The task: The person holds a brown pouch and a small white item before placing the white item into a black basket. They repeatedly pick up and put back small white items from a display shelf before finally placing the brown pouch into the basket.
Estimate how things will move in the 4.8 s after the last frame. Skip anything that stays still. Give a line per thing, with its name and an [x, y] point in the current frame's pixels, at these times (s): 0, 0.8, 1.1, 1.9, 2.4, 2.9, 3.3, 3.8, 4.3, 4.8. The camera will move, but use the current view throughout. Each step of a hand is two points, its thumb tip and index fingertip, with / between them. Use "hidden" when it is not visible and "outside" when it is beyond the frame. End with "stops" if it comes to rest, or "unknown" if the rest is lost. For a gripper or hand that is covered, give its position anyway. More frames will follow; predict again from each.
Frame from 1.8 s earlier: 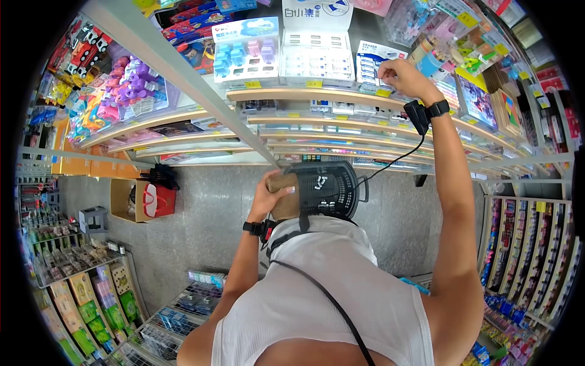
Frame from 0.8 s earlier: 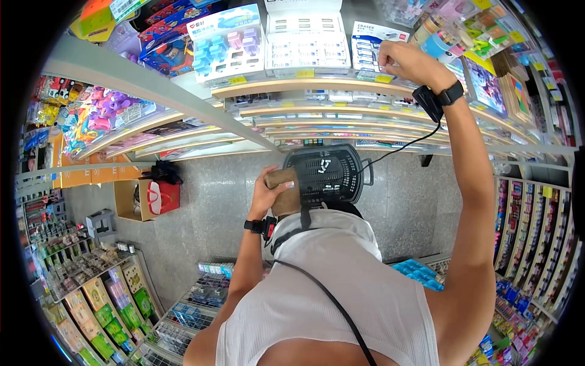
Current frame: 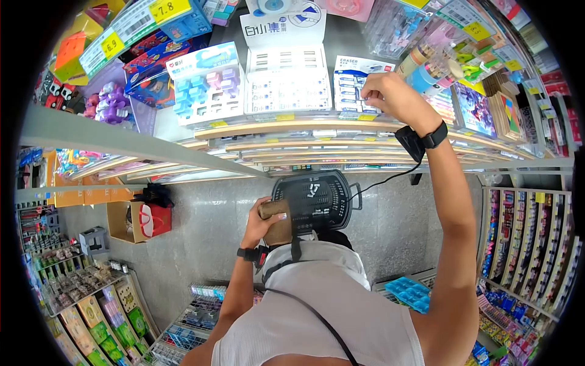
brown cloth pouch: [277, 221] [276, 219] [275, 220] [271, 221] [268, 223] [267, 224] stops
small white eraser: [366, 98] [368, 89] [299, 90] hidden hidden hidden hidden hidden hidden hidden
left hand: [282, 214]/[273, 197] [281, 211]/[271, 193] [281, 213]/[272, 195] [276, 214]/[267, 195] [273, 215]/[263, 197] [272, 217]/[261, 199] [272, 218]/[261, 200] stops
right hand: [369, 98]/[368, 92] [364, 91]/[361, 82] [304, 85]/[301, 76] [366, 94]/[360, 80] [371, 92]/[361, 79] [361, 97]/[358, 78] [361, 98]/[357, 75] [367, 96]/[363, 79] [368, 97]/[361, 76] [369, 98]/[362, 81]

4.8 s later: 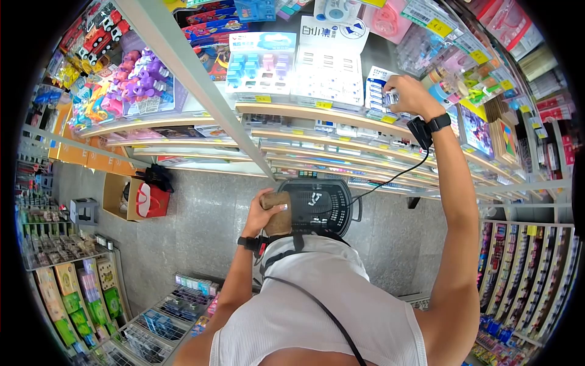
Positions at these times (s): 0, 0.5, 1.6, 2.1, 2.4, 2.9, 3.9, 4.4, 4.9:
small white eraser: [391, 97] [393, 92] [398, 92] [355, 77] hidden hidden hidden hidden hidden
right hand: [392, 105]/[388, 90] [394, 100]/[388, 81] [403, 91]/[399, 85] [360, 78]/[359, 74] [395, 85]/[391, 81] [396, 98]/[397, 94] [400, 90]/[398, 89] [402, 98]/[396, 95] [397, 99]/[395, 94]

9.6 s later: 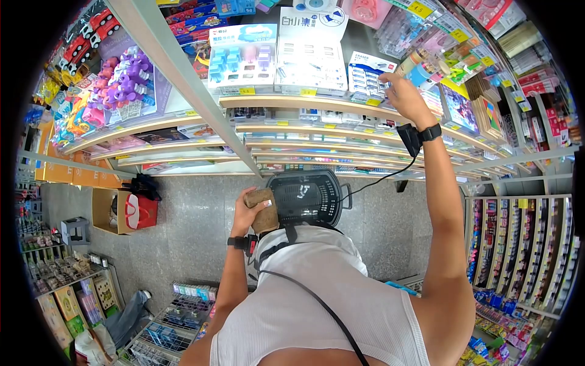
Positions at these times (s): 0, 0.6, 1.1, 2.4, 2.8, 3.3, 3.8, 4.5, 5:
right hand: [387, 88]/[381, 76] [385, 87]/[376, 75] [394, 81]/[388, 73] [388, 79]/[386, 78] [386, 79]/[382, 78] [386, 76]/[383, 76] [376, 71]/[376, 70] [339, 66]/[332, 50] [391, 78]/[387, 75]

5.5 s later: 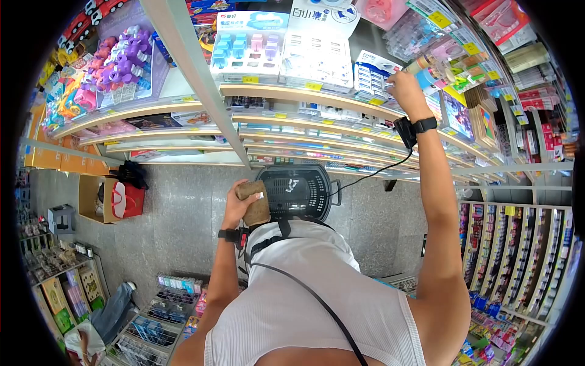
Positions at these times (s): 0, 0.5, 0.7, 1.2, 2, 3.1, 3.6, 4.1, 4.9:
right hand: [393, 85]/[388, 80] [392, 82]/[390, 81] [392, 81]/[390, 82] [391, 84]/[387, 82] [323, 68]/[324, 63] [392, 89]/[389, 83] [394, 87]/[388, 86] [394, 94]/[387, 91] [391, 88]/[387, 86]

